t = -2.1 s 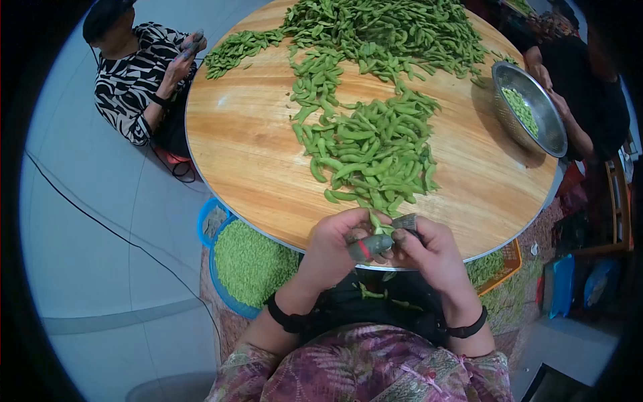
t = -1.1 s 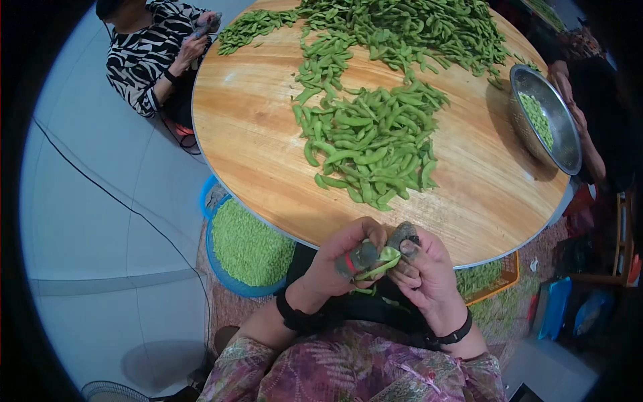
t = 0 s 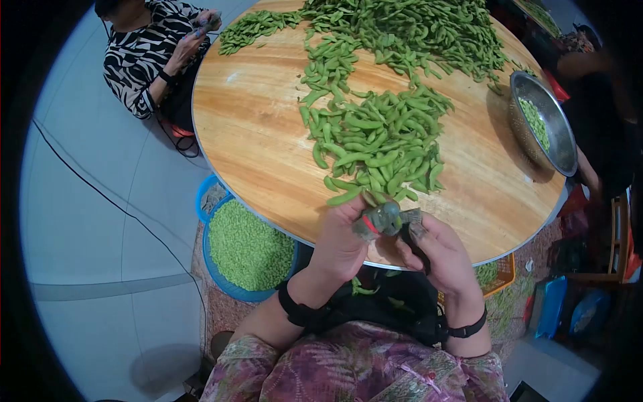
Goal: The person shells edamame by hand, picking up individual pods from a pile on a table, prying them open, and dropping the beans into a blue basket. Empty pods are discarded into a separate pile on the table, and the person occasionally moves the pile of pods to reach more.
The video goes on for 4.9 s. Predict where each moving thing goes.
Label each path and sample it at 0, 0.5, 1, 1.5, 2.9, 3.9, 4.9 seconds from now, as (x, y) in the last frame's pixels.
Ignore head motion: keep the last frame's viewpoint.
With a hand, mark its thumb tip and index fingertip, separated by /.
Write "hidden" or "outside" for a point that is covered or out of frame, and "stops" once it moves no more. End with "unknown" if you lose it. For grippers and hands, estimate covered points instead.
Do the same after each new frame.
edamame sprig with several pods: (370, 199) (380, 214) (393, 202) (408, 207) (420, 223) (403, 236) (411, 253)
left hand: (385, 220)/(393, 201) (380, 230)/(383, 225) (400, 241)/(392, 222) (399, 232)/(403, 208) (407, 245)/(409, 240) (401, 246)/(401, 232) (404, 244)/(407, 229)
right hand: (412, 224)/(399, 236) (397, 243)/(389, 259) (409, 242)/(409, 243) (417, 231)/(416, 222) (450, 227)/(449, 209) (415, 241)/(417, 234) (425, 237)/(424, 235)

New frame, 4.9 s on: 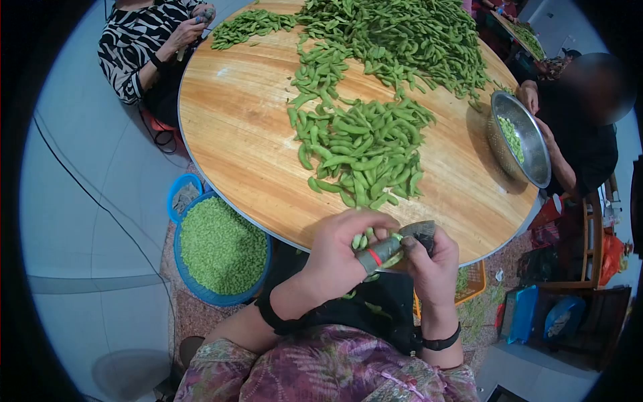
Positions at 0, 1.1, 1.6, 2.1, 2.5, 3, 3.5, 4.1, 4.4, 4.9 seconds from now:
edamame sprig with several pods: (396, 251) (407, 248) (440, 245) (385, 221) (376, 223) (379, 229) (392, 221) (384, 212) (384, 211) (396, 232)
handful of shelled beans: (362, 240) (358, 242) hidden hidden hidden hidden (363, 225) (356, 226) (361, 228) (365, 231)
left hand: (389, 242)/(393, 227) (385, 258)/(386, 233) (382, 236)/(393, 223) (378, 237)/(386, 219) (375, 247)/(384, 226) (373, 247)/(375, 237) (384, 240)/(386, 225) (375, 236)/(378, 226) (377, 238)/(383, 224) (375, 247)/(385, 225)
right hand: (408, 237)/(407, 235) (421, 231)/(420, 235) (449, 227)/(446, 229) (429, 219)/(417, 215) (400, 247)/(387, 252) (399, 254)/(387, 258) (407, 237)/(399, 240) (397, 238)/(402, 243) (402, 238)/(405, 244) (405, 252)/(403, 254)

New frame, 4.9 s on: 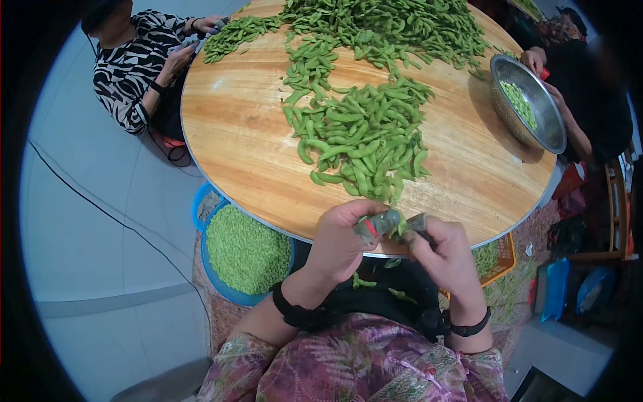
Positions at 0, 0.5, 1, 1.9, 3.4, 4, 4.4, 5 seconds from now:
edamame sprig with several pods: (399, 217) (423, 182) (388, 196) hidden hidden hidden hidden hidden
green edamame pod: hidden hidden hidden (396, 179) (387, 236) (377, 224) (367, 224) (370, 218)
left hand: (378, 235)/(386, 211) (392, 203)/(400, 184) (377, 226)/(386, 209) (233, 235)/(235, 222) (387, 231)/(389, 224) (372, 239)/(374, 215) (362, 234)/(369, 212) (371, 235)/(372, 220)
right hand: (410, 237)/(409, 239) (426, 214)/(422, 233) (398, 224)/(396, 237) (405, 190)/(411, 187) (403, 229)/(397, 243) (386, 237)/(382, 239) (380, 236)/(387, 235) (382, 241)/(393, 240)

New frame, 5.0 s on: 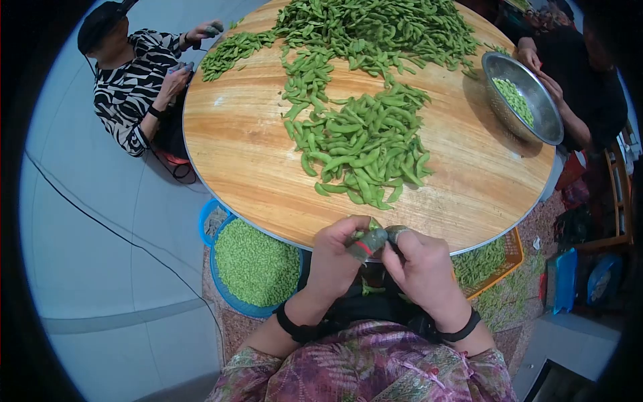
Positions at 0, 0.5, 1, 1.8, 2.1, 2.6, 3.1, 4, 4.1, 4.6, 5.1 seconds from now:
green edamame pod: hidden (393, 185) (396, 217) (382, 242) (368, 232) hidden hidden hidden hidden hidden hidden
green edamame pod: hidden hidden hidden hidden hidden (391, 205) (386, 232) (362, 234) (371, 248) hidden hidden
green edamame pod: hidden hidden hidden hidden hidden hidden (391, 204) (391, 204) (381, 207) (378, 212) (392, 221)
left hand: (377, 241)/(377, 227) (374, 257)/(397, 238) (390, 225)/(391, 202) (383, 250)/(380, 241) (364, 243)/(367, 220) (383, 243)/(385, 220) (375, 236)/(378, 224) (359, 245)/(367, 231) (363, 253)/(374, 241) (369, 233)/(384, 207) (383, 231)/(384, 215)
right hand: (387, 247)/(398, 245) (410, 199)/(412, 188) (406, 225)/(403, 224) (389, 250)/(382, 254) (382, 233)/(385, 233) (411, 210)/(415, 207) (404, 234)/(391, 246) (382, 234)/(382, 230) (385, 220)/(391, 211) (394, 227)/(402, 222) (399, 240)/(393, 238)

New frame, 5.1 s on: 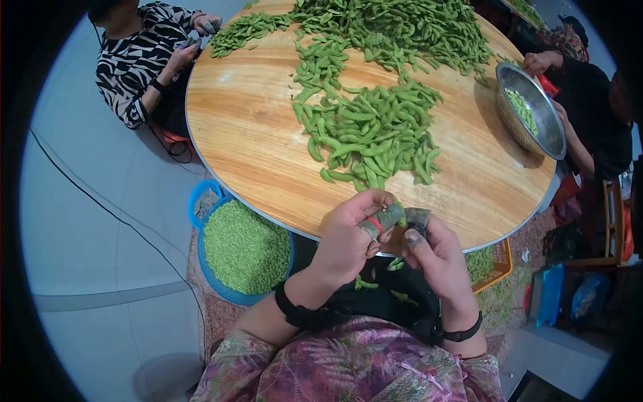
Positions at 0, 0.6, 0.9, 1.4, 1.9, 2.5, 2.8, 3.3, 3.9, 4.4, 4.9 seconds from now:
green edamame pod: hidden hidden hidden (425, 174) (386, 219) (386, 216) (391, 224) (395, 236) (391, 235) (389, 217) (391, 227)
handful of shelled beans: hidden (359, 223) (368, 221) hidden hidden (366, 227) (370, 226) (377, 214) (373, 218) (370, 220) (365, 209)
left hand: (392, 223)/(394, 207) (385, 219)/(383, 210) (392, 238)/(393, 223) (405, 239)/(411, 226) (381, 231)/(379, 208) (392, 238)/(389, 219) (393, 247)/(400, 221) (395, 224)/(399, 213) (381, 223)/(387, 210) (401, 233)/(393, 216) (386, 220)/(390, 202)
right hand: (407, 234)/(401, 231) (405, 232)/(394, 240) (401, 228)/(391, 236) (430, 187)/(438, 180) (404, 232)/(396, 247) (404, 235)/(394, 238) (410, 237)/(404, 244) (401, 241)/(399, 245) (402, 236)/(395, 243) (397, 234)/(392, 238) (409, 226)/(399, 231)

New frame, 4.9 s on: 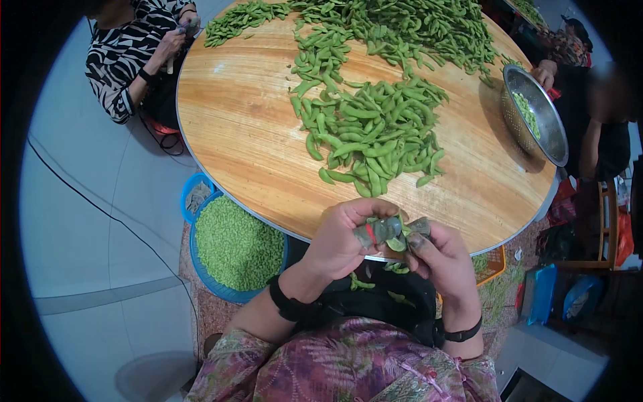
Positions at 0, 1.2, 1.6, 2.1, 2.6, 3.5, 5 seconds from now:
green edamame pod: (398, 238) (376, 254) hidden hidden hidden hidden hidden
green edamame pod: (424, 181) (424, 181) (423, 208) (404, 239) (404, 242) hidden hidden
green edamame pod: hidden hidden hidden hidden hidden (454, 173) (410, 215)
handful of shelled beans: (371, 220) (359, 226) (366, 228) (375, 231) (380, 231) hidden (382, 228)
left hand: (394, 233)/(398, 212) (381, 236)/(384, 220) (407, 223)/(408, 211) (405, 230)/(404, 226) (407, 244)/(405, 236) (410, 249)/(420, 227) (405, 233)/(405, 213)
right hand: (416, 237)/(405, 242) (420, 217)/(437, 218) (433, 215)/(437, 212) (422, 243)/(409, 253) (409, 250)/(398, 249) (462, 193)/(459, 189) (427, 226)/(422, 225)

